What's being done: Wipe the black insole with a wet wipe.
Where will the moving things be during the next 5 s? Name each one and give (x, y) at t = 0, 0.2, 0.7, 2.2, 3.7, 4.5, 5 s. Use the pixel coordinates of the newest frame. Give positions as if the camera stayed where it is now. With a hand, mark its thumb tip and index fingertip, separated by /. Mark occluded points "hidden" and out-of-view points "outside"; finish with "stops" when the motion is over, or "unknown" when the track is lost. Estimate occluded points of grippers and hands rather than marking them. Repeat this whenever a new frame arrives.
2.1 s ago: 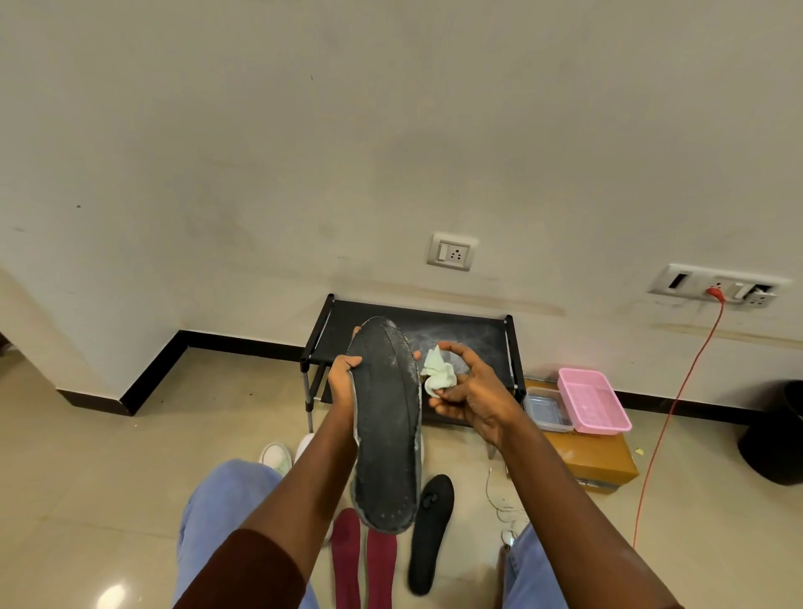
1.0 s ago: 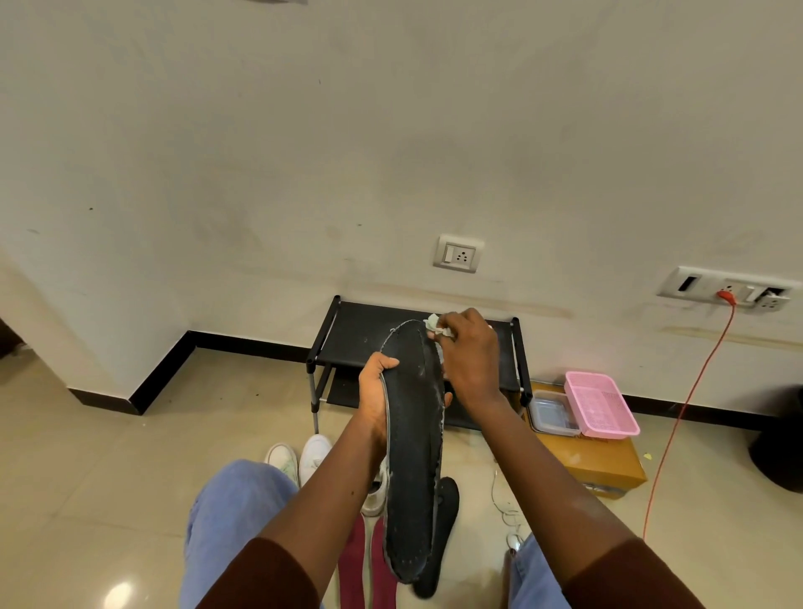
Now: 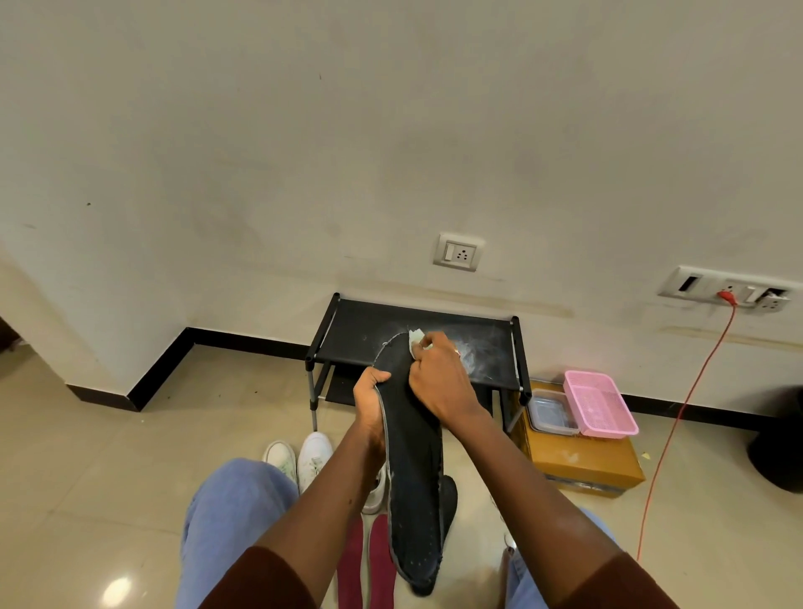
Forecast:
plain black insole: (413, 455) (410, 448) (412, 459) (399, 456) (408, 439) (406, 422) (393, 411)
crumpled wet wipe: (417, 339) (425, 357) (429, 355) (427, 358) (426, 369) (420, 376) (424, 432)
left hand: (389, 374)/(407, 370) (388, 369)/(408, 370) (405, 371)/(428, 379) (410, 369)/(417, 376) (394, 349)/(411, 360) (386, 338)/(406, 351) (373, 332)/(390, 339)
right hand: (423, 365)/(419, 364) (436, 367)/(427, 355) (426, 343)/(433, 329) (424, 360)/(422, 353) (417, 381)/(406, 357) (406, 374)/(411, 368) (408, 429)/(406, 428)

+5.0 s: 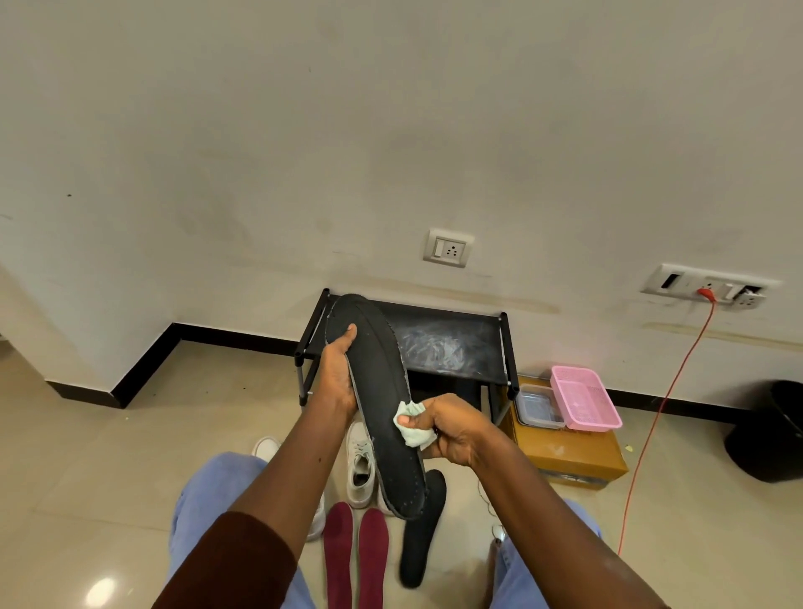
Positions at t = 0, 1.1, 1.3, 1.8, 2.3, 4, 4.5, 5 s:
plain black insole: (381, 404) (368, 364) (393, 375) (377, 360) (382, 361) hidden hidden (365, 344)
crumpled wet wipe: (413, 424) (365, 399) (381, 354) (364, 383) (366, 379) (345, 411) (351, 416) (357, 421)
left hand: (362, 325)/(379, 332) (353, 314)/(388, 314) (357, 320)/(405, 331) (346, 323)/(404, 328) (344, 328)/(398, 331) unknown
right hand: (396, 422)/(395, 420) (372, 427)/(360, 398) (384, 365)/(373, 360) (383, 398)/(356, 381) (380, 385)/(367, 383) (363, 416)/(342, 406) unknown

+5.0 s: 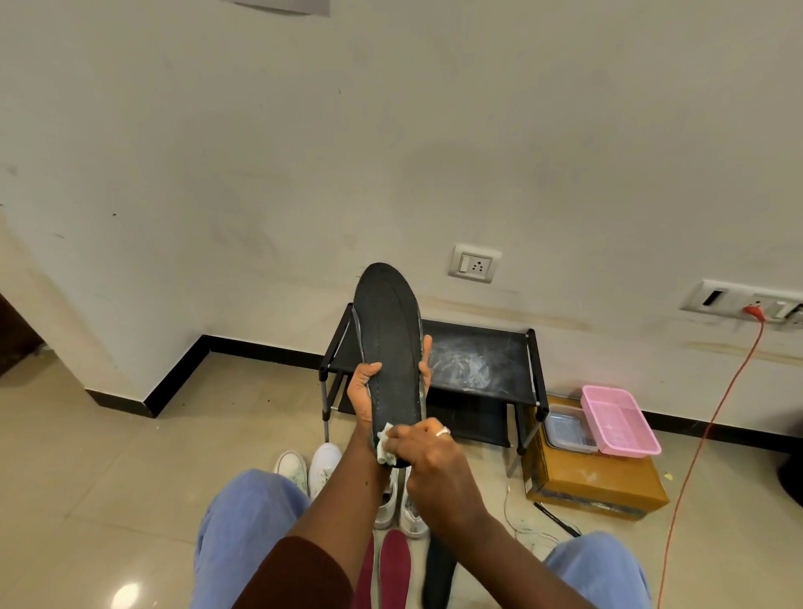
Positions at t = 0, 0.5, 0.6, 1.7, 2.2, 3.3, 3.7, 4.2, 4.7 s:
plain black insole: (393, 364) (400, 360) (396, 360) (407, 353) (399, 357) (419, 361) (420, 372) (441, 401) (441, 401)
crumpled wet wipe: (385, 445) (380, 419) (378, 433) (398, 422) (389, 414) (424, 386) (411, 409) (430, 367) (421, 416)
left hand: (395, 358)/(417, 341) (389, 346)/(423, 343) (386, 348)/(421, 345) (397, 330)/(437, 332) (379, 338)/(426, 342) (399, 344)/(443, 351) (393, 353)/(440, 355) (423, 374)/(460, 380) (403, 377)/(454, 387)
right hand: (415, 450)/(386, 445) (393, 430)/(377, 428) (391, 437)/(373, 441) (409, 436)/(390, 424) (407, 420)/(389, 418) (439, 404)/(428, 382) (434, 428)/(413, 412) (452, 371)/(436, 366) (450, 437)/(421, 433)

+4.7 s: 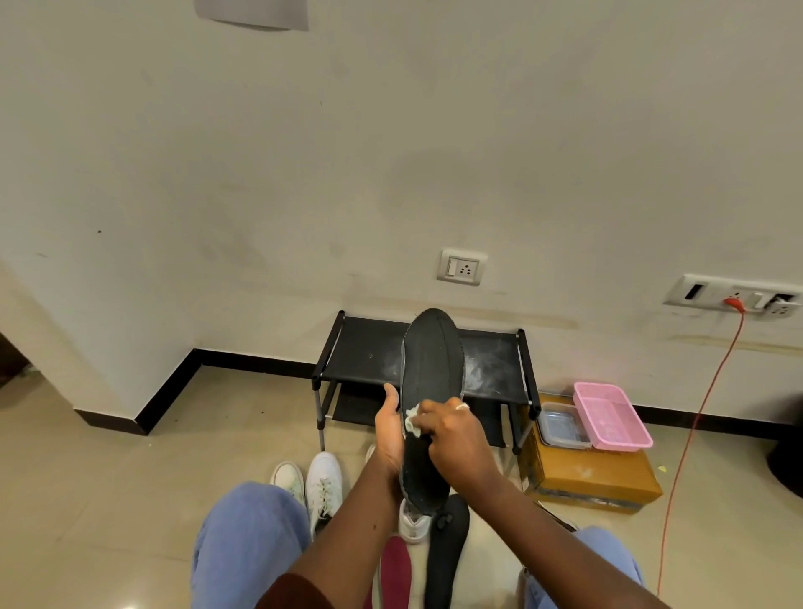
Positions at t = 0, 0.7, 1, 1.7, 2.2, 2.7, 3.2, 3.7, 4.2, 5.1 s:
plain black insole: (430, 404) (427, 411) (423, 412) (410, 436) (423, 456) (433, 446) (437, 439) (441, 444) (427, 437) (444, 458)
crumpled wet wipe: (412, 421) (422, 371) (416, 427) (404, 455) (431, 354) (431, 394) (428, 399) (453, 368) (428, 409) (458, 458)
left hand: (392, 382)/(443, 390) (409, 381)/(447, 385) (397, 390)/(436, 392) (395, 377)/(433, 381) (426, 379)/(452, 394) (439, 372)/(454, 376) (446, 366)/(459, 380) (437, 375)/(454, 374) (413, 362)/(437, 368) (417, 402)/(451, 412)
right hand: (441, 439)/(412, 437) (436, 387)/(427, 399) (440, 432)/(419, 439) (420, 460)/(399, 453) (445, 359)/(435, 358) (450, 412)/(429, 401) (438, 409)/(427, 410) (468, 381)/(453, 369) (444, 433)/(429, 419) (471, 455)/(458, 447)

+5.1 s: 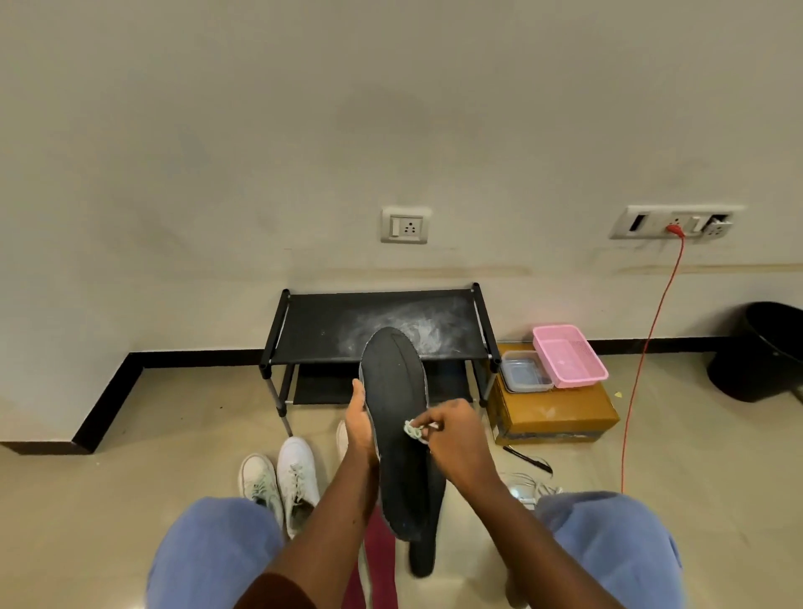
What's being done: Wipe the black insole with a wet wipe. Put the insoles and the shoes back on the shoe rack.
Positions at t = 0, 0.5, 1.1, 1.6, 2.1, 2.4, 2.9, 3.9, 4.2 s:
plain black insole: (399, 433) (448, 502) (462, 524) (463, 520) (460, 529) stops
crumpled wet wipe: (414, 431) (461, 494) (472, 515) (478, 509) (530, 385) (525, 370) (520, 380) stops
red insole: (355, 586) (355, 586) (355, 586) (355, 586) (355, 586) (355, 586) (355, 586) (343, 563) (346, 563)
left hand: (365, 379)/(403, 383) (435, 456)/(437, 463) (449, 515)/(448, 513) (457, 500)/(455, 495) (511, 398)/(513, 388) (509, 395)/(511, 385) (484, 430)/(486, 420) (357, 569)/(334, 569) (350, 565)/(343, 582)
right hand: (427, 425)/(413, 419) (468, 492)/(464, 492) (472, 505)/(473, 515) (483, 496)/(495, 510) (533, 389)/(533, 383) (533, 376)/(529, 369) (509, 424)/(511, 418) (380, 560)/(395, 551) (381, 553)/(385, 555)

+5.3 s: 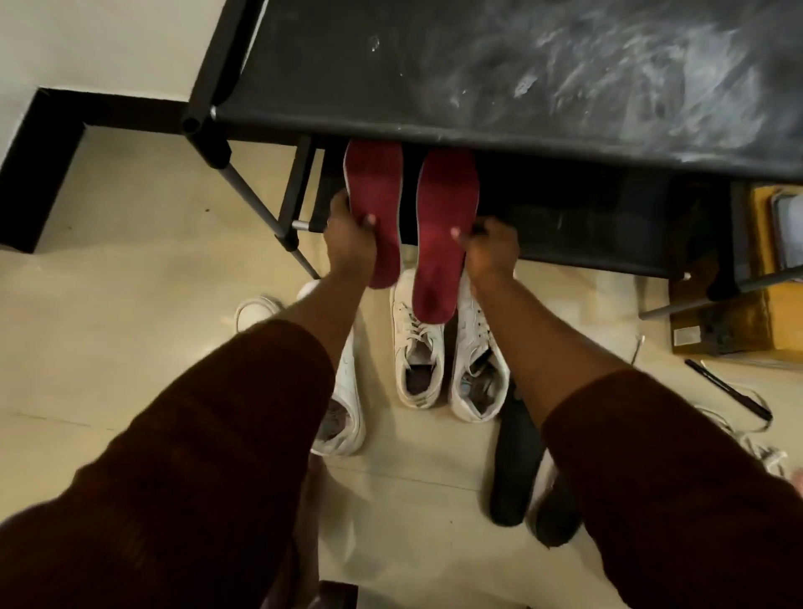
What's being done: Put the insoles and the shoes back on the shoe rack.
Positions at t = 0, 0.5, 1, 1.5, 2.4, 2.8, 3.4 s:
plain black insole: (561, 505) (561, 505) (561, 505) (601, 454) (621, 438) (669, 271) (640, 222)
black insole with worn patches: (517, 452) (517, 452) (517, 452) (538, 429) (550, 421) (546, 257) (542, 209)
red insole: (374, 207) (386, 175) (386, 176) (390, 182) stops
red insole: (443, 230) (441, 186) (439, 192) stops
left hand: (365, 220)/(349, 199) (371, 171)/(364, 165) (380, 191)/(370, 172) (539, 407)/(537, 397) (535, 466)/(535, 455) (538, 294)/(527, 280) (530, 232)/(518, 228)
right hand: (450, 233)/(462, 228) (454, 167)/(468, 169) (486, 192)/(492, 191) (575, 415)/(582, 413) (578, 459)/(635, 469) (604, 306)/(663, 302) (579, 248)/(646, 246)

